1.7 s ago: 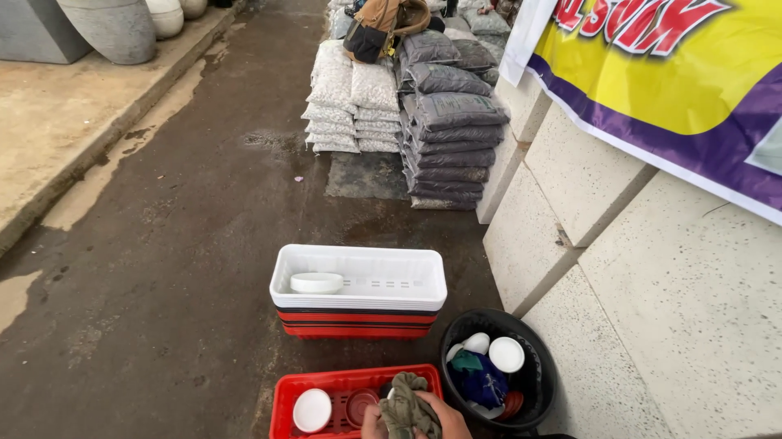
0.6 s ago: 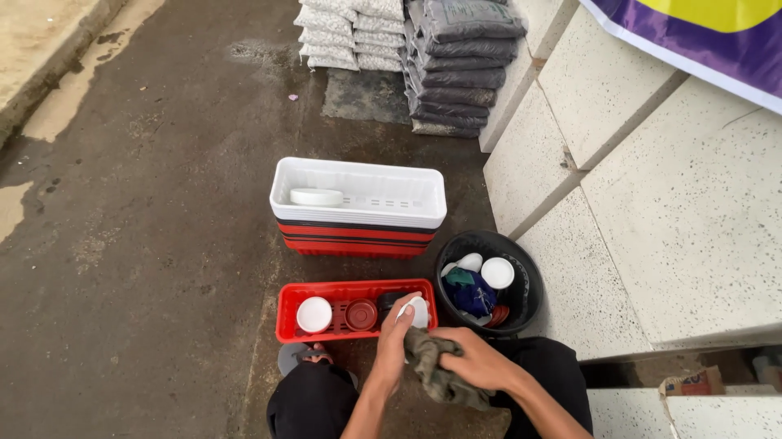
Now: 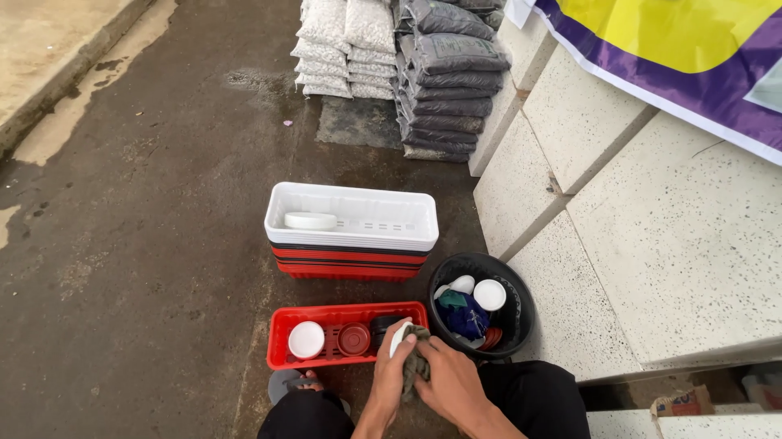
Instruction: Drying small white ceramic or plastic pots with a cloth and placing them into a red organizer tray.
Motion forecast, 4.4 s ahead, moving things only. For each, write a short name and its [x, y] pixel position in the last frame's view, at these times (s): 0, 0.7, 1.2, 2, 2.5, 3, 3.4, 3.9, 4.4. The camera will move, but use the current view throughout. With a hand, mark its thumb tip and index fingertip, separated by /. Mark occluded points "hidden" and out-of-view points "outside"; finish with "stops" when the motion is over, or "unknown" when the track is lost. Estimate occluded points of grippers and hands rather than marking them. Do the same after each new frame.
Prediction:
olive green cloth: [415, 362] [398, 359] [401, 397] [415, 384] [414, 370] [419, 360] [422, 398] [411, 404] [418, 397]
small white saucer: [400, 338] [387, 329] [405, 349] [409, 341] [400, 332] [407, 329] [410, 351] [410, 358] [407, 358]
left hand: [412, 331]/[413, 319] [393, 333]/[404, 321] [390, 333]/[415, 333] [394, 330]/[415, 321] [407, 326]/[408, 313] [407, 333]/[419, 325] [404, 342]/[417, 334] [402, 349]/[418, 344] [404, 358]/[417, 358]
right hand: [415, 372]/[412, 352] [407, 374]/[399, 349] [411, 398]/[412, 397] [428, 385]/[407, 367] [412, 374]/[415, 375] [427, 383]/[413, 342] [419, 401]/[419, 405] [420, 407]/[414, 407] [417, 405]/[422, 409]

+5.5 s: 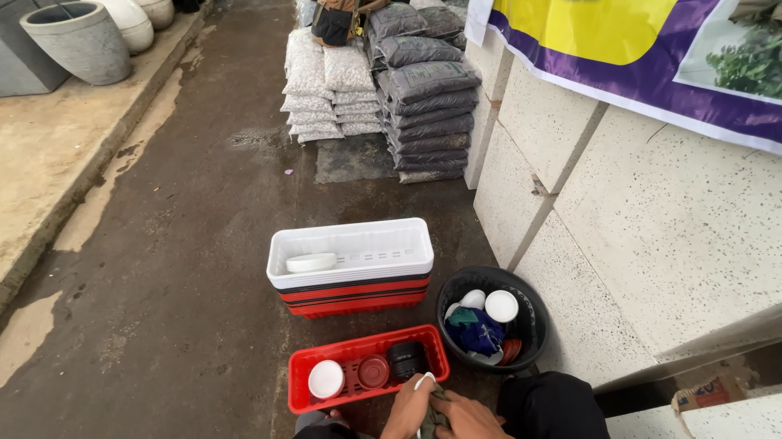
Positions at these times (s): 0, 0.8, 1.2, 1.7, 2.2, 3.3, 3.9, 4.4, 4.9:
olive green cloth: [435, 412] [420, 424] [493, 387] [456, 386] [438, 379] [420, 400] [433, 341] [411, 343] [423, 353]
small white saucer: [424, 385] [413, 378] [397, 374] [424, 371] [413, 370] [374, 374] [338, 389] [304, 379] [332, 392]
left hand: [431, 376]/[438, 389] [413, 381]/[425, 364] [383, 374]/[392, 344] [419, 381]/[423, 342] [405, 365]/[421, 356] [347, 369]/[379, 333] [301, 384]/[342, 351] [299, 387]/[297, 383] [333, 389]/[313, 405]
right hand: [436, 428]/[423, 398] [427, 426]/[428, 432] [513, 375]/[491, 364] [453, 369]/[453, 344] [442, 410]/[439, 377] [424, 416]/[418, 393] [440, 316]/[437, 309] [415, 322]/[409, 315] [427, 337]/[421, 333]

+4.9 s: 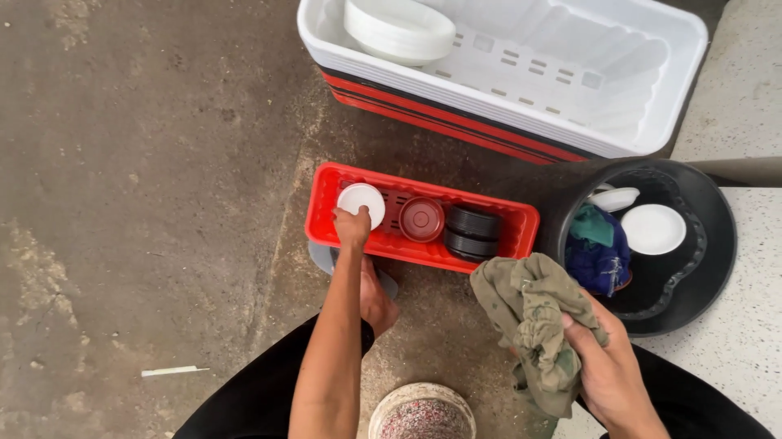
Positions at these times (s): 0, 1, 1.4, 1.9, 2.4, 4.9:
olive green cloth: [535, 323] [612, 332] [653, 355] [715, 342] [733, 337] [574, 415]
small white saucer: [653, 229] [653, 229] [653, 229] [634, 230] [642, 227] hidden
left hand: [362, 205]/[335, 207] [449, 213]/[444, 196] [634, 265]/[641, 215] [632, 256]/[628, 225] [637, 243]/[629, 232] [523, 404]/[530, 358]
right hand: [560, 312]/[543, 280] [639, 322]/[607, 296] [671, 359]/[653, 327] [745, 369]/[699, 331] [764, 354]/[710, 314] [599, 432]/[598, 395]

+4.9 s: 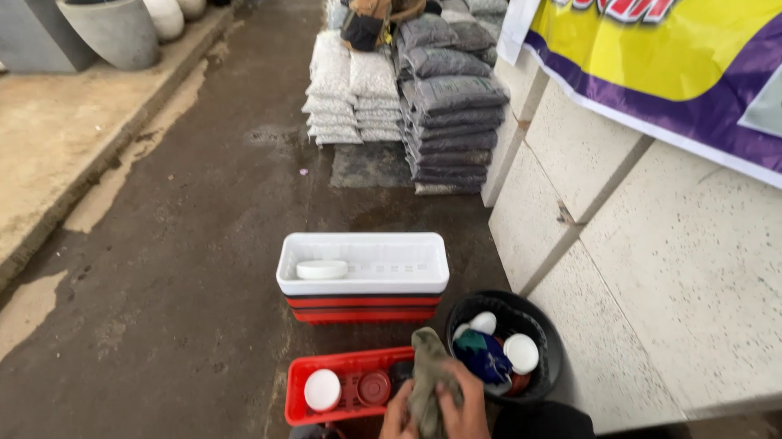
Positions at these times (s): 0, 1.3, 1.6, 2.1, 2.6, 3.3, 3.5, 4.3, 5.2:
olive green cloth: [429, 380] [433, 418] outside [417, 410] outside [417, 420] [420, 429] outside [424, 432]
small white saucer: hidden [424, 382] [420, 396] [402, 388] [397, 394] [407, 380] [409, 384] [409, 396] [421, 384]
left hand: [419, 403]/[416, 381] [421, 391]/[436, 371] [395, 388]/[423, 370] [403, 397]/[408, 369] [391, 387]/[401, 367] [398, 385]/[415, 356] [402, 390]/[419, 365] [415, 416]/[414, 374] [404, 402]/[428, 369]
right hand: [440, 381]/[435, 366] [439, 410]/[441, 384] outside/[436, 435] [417, 422]/[417, 376] outside/[410, 431] [432, 426]/[412, 387] [431, 437]/[407, 388] [419, 429]/[421, 387] outside/[419, 392]

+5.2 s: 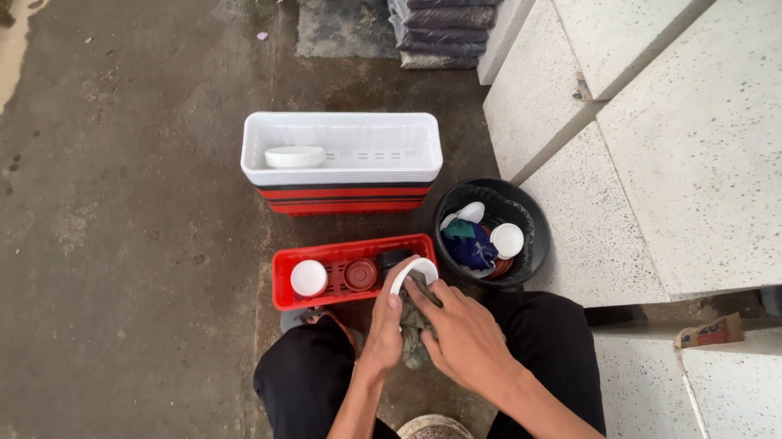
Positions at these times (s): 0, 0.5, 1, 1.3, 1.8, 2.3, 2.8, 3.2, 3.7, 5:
olive green cloth: [414, 320] [426, 359] [445, 330] [468, 318] [467, 284] [410, 303] [396, 353] [445, 292] [464, 277] [503, 299]
small white saucer: [413, 277] [403, 282] [359, 275] [409, 297] [443, 277] [386, 308] [342, 305] [317, 265] [307, 280] [307, 280]
left hand: [394, 296]/[419, 260] [376, 286]/[399, 263] [345, 273]/[346, 255] [412, 285]/[408, 281] [435, 291]/[431, 268] [383, 292]/[413, 279] [318, 294]/[338, 282] [339, 260]/[296, 254] [344, 277]/[314, 277] [494, 238]/[496, 231]
right hand: [425, 327]/[409, 282] [428, 335]/[397, 295] [449, 305]/[436, 275] [438, 305]/[433, 278] [480, 288]/[478, 262] [415, 339]/[398, 296] [412, 351]/[388, 342] [461, 273]/[454, 259] [480, 257]/[464, 265] [527, 291]/[517, 292]

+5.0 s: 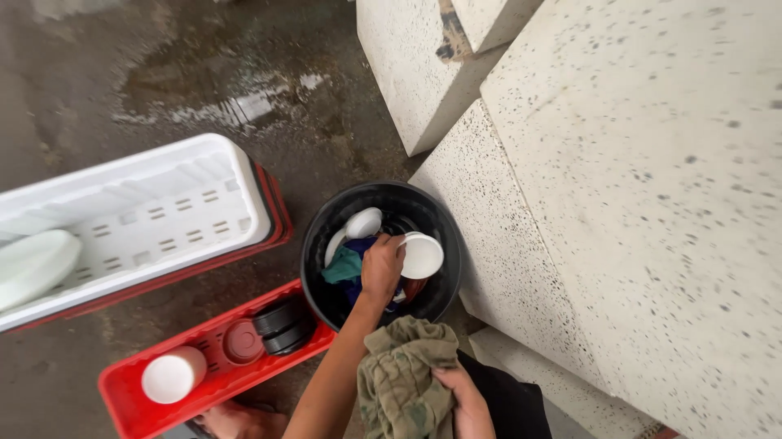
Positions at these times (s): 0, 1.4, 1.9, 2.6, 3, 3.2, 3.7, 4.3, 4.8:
olive green cloth: [407, 376] outside outside outside outside outside outside outside outside
small white saucer: [420, 256] outside outside outside outside outside outside outside outside
left hand: [400, 248]/[402, 236] outside outside outside outside outside outside outside outside
right hand: [434, 365]/[428, 348] outside/[309, 407] outside outside outside outside outside outside outside

